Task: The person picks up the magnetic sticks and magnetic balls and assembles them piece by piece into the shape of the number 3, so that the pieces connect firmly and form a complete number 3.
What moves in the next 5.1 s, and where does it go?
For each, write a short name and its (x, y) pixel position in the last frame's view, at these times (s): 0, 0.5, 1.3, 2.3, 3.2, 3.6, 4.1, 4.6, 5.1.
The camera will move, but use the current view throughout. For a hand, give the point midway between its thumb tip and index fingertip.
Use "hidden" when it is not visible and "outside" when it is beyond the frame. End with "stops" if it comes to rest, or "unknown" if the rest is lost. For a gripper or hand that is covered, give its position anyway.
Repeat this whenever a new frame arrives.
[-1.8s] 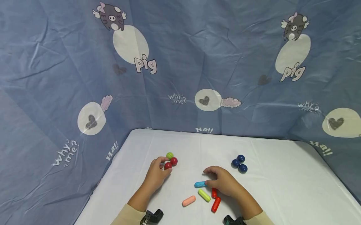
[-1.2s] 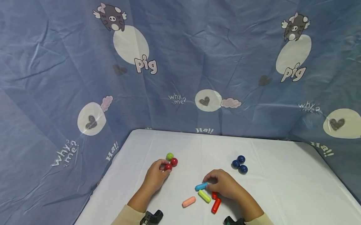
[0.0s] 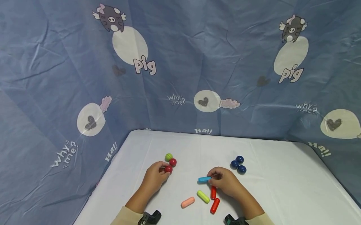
red magnetic ball: (169, 169) (172, 171) (186, 172) (192, 173) stops
light blue magnetic stick: (204, 179) (205, 176) (202, 173) stops
left hand: (166, 170) (169, 172) (183, 172) (188, 173) stops
right hand: (205, 179) (204, 177) (202, 174) (201, 174) (204, 173) (207, 172) (217, 168) (231, 164) (238, 168)

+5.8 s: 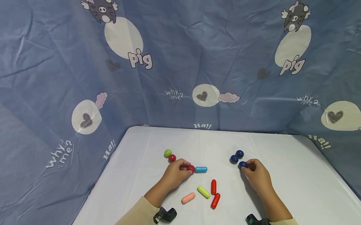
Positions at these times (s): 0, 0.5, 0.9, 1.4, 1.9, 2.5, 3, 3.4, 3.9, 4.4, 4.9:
dark blue magnetic ball: (243, 166) (242, 166) (239, 168) (231, 170) (222, 169) (213, 167) (210, 167) stops
right hand: (241, 166) (240, 165) (235, 167) (227, 169) (219, 169) (209, 167) (207, 166) (208, 167) (211, 174) (211, 182) (210, 187)

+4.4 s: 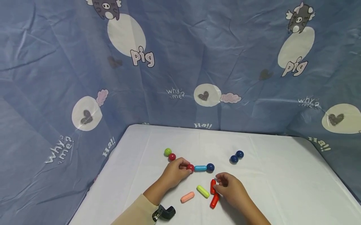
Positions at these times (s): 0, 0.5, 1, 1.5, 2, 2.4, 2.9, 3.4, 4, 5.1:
red magnetic stick: (214, 201) (214, 201) (214, 203) (215, 203) (215, 203) (214, 199) (216, 195) (218, 186) (220, 175) (214, 175)
right hand: (211, 182) (210, 187) (211, 193) (212, 200) (213, 201) (213, 200) (216, 196) (217, 189) (218, 180) (210, 179)

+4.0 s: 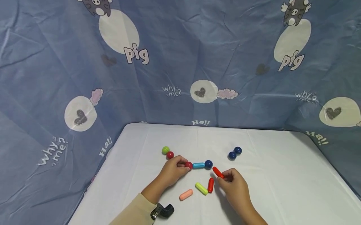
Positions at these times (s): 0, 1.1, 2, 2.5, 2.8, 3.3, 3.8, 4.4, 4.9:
red magnetic stick: (218, 173) (212, 173) (212, 174) stops
dark blue magnetic ball: (232, 156) (232, 156) (232, 156) (232, 156) (232, 156) (232, 156) (232, 156) (229, 160) (222, 172)
right hand: (216, 177) (208, 176) (209, 179) (215, 176) (224, 168) (231, 158) (229, 155) (227, 160) (219, 172)

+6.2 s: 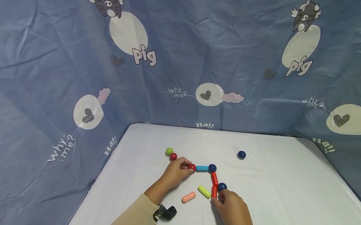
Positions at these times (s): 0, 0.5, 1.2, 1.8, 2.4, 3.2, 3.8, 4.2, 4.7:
dark blue magnetic ball: (222, 187) (222, 187) (223, 187) (219, 191) (215, 189) (216, 189) (216, 189) stops
left hand: (188, 168) (188, 168) (189, 168) (189, 168) (189, 167) (203, 165) (203, 168) (204, 168) (201, 161)
right hand: (210, 201) (207, 202) (218, 185) (212, 191) (209, 189) stops

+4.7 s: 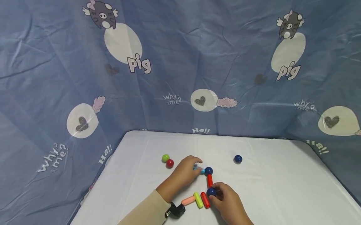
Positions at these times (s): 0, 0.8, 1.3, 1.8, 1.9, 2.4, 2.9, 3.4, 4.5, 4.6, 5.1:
red magnetic stick: (205, 200) (205, 200) (205, 200) (205, 200) (205, 200) (205, 200) (205, 201) (207, 199) (218, 196) stops
dark blue magnetic ball: (212, 192) (212, 184) stops
left hand: (198, 166) (194, 192) (198, 200) (198, 200) (198, 200) (198, 199) (198, 199) (198, 199) (192, 160) (192, 160) (191, 164)
right hand: (206, 192) (206, 185) (210, 181) (235, 157) (236, 156) (214, 187) (204, 203) (205, 205) (216, 202) stops

